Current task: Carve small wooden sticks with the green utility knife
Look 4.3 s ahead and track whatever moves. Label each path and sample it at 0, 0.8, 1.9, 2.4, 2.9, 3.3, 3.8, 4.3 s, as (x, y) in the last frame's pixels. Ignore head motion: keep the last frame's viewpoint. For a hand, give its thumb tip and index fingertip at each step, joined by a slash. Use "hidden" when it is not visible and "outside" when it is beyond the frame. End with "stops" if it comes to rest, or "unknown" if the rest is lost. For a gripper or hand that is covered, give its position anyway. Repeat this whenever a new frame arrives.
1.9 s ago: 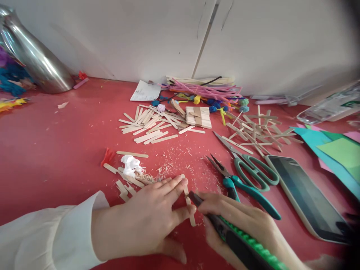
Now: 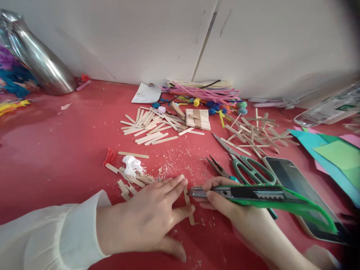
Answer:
green and black utility knife: (262, 197) (259, 241) (251, 244) (263, 195) (268, 236) (256, 241) (268, 229) (275, 210)
right hand: (206, 191)/(206, 192) (208, 206)/(198, 212) (209, 210)/(198, 216) (204, 191)/(207, 191) (209, 206)/(202, 209) (209, 209)/(201, 212) (205, 203)/(202, 206) (209, 194)/(209, 195)

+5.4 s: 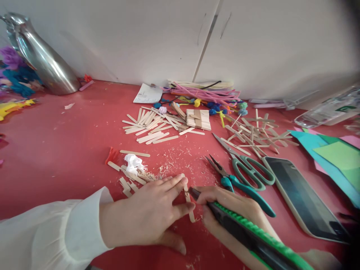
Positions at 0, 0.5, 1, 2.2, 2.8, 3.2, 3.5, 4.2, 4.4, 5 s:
green and black utility knife: (250, 236) (251, 235) (239, 241) (272, 221) (282, 226) (275, 223) (267, 223) (273, 231) (274, 228) (275, 227)
left hand: (193, 257)/(193, 205) (192, 257)/(192, 203) (188, 257)/(192, 205) (190, 232)/(192, 207) (178, 194)/(187, 193) (183, 190)/(179, 195) (182, 188)/(178, 195) (190, 244)/(190, 207) outside/(201, 204) outside/(203, 208)
right hand: (207, 206)/(200, 210) (208, 205)/(199, 209) (207, 206)/(196, 210) (212, 198)/(206, 202) (214, 195)/(210, 197) (210, 201)/(205, 203) (205, 208)/(202, 214) (212, 199)/(206, 203) stops

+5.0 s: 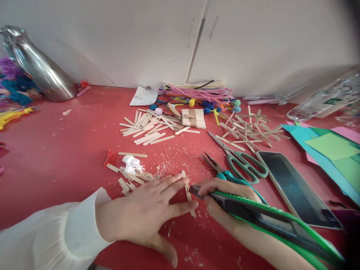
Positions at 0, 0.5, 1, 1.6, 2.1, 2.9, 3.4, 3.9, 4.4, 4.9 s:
green and black utility knife: (263, 216) (252, 190) (263, 219) (261, 216) (256, 224) (258, 225) (258, 206) (257, 224) (251, 209) (256, 221)
right hand: (207, 195)/(201, 201) (203, 189)/(201, 192) (204, 196)/(196, 197) (205, 196)/(197, 200) (207, 197)/(200, 204) (206, 197)/(198, 203) (204, 192)/(199, 198) (213, 206)/(198, 204) (201, 196)/(198, 201) (207, 201)/(198, 198)

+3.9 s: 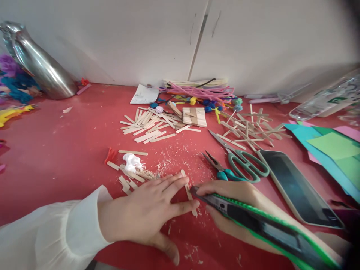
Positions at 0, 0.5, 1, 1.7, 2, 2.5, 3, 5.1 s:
green and black utility knife: (259, 223) (252, 207) (257, 219) (255, 193) (262, 196) (243, 234) (263, 220) (259, 223)
right hand: (213, 204)/(199, 202) (202, 194)/(198, 199) (207, 199)/(198, 196) (203, 186)/(201, 189) (206, 186)/(202, 188) (208, 204)/(193, 203) (209, 197)/(197, 191) (206, 197)/(201, 204)

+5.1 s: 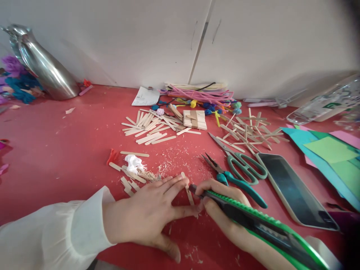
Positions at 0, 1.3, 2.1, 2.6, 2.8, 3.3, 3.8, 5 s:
green and black utility knife: (258, 224) (275, 208) (269, 213) (264, 222) (257, 232) (256, 232) (263, 206) (275, 193)
left hand: outside/(200, 209) outside/(196, 193) outside/(203, 207) outside/(202, 210) outside/(202, 209) outside/(203, 210) outside/(203, 212) (182, 192)/(179, 194)
right hand: (207, 198)/(202, 205) (218, 183)/(211, 185) (218, 189)/(210, 191) (211, 201)/(203, 202) (210, 203)/(201, 202) (211, 203)/(202, 204) (210, 195)/(205, 199) (222, 173)/(218, 170)

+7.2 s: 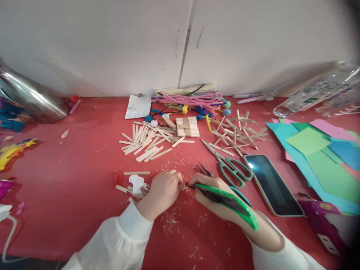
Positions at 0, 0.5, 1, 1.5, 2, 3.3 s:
green and black utility knife: (225, 200) (232, 202) (241, 193) (248, 202) (252, 203) (254, 205)
notched wooden craft stick: (183, 187) (184, 188) (187, 190) (189, 176) stops
left hand: (179, 184)/(179, 188) (178, 184)/(178, 188) (181, 187)/(179, 191) (193, 180)/(192, 179) (193, 179)/(185, 182) (192, 178)/(186, 187)
right hand: (198, 191)/(193, 192) (204, 194)/(194, 192) (208, 178)/(204, 177) (210, 184)/(205, 181) (214, 185)/(209, 179) (212, 187)/(207, 182)

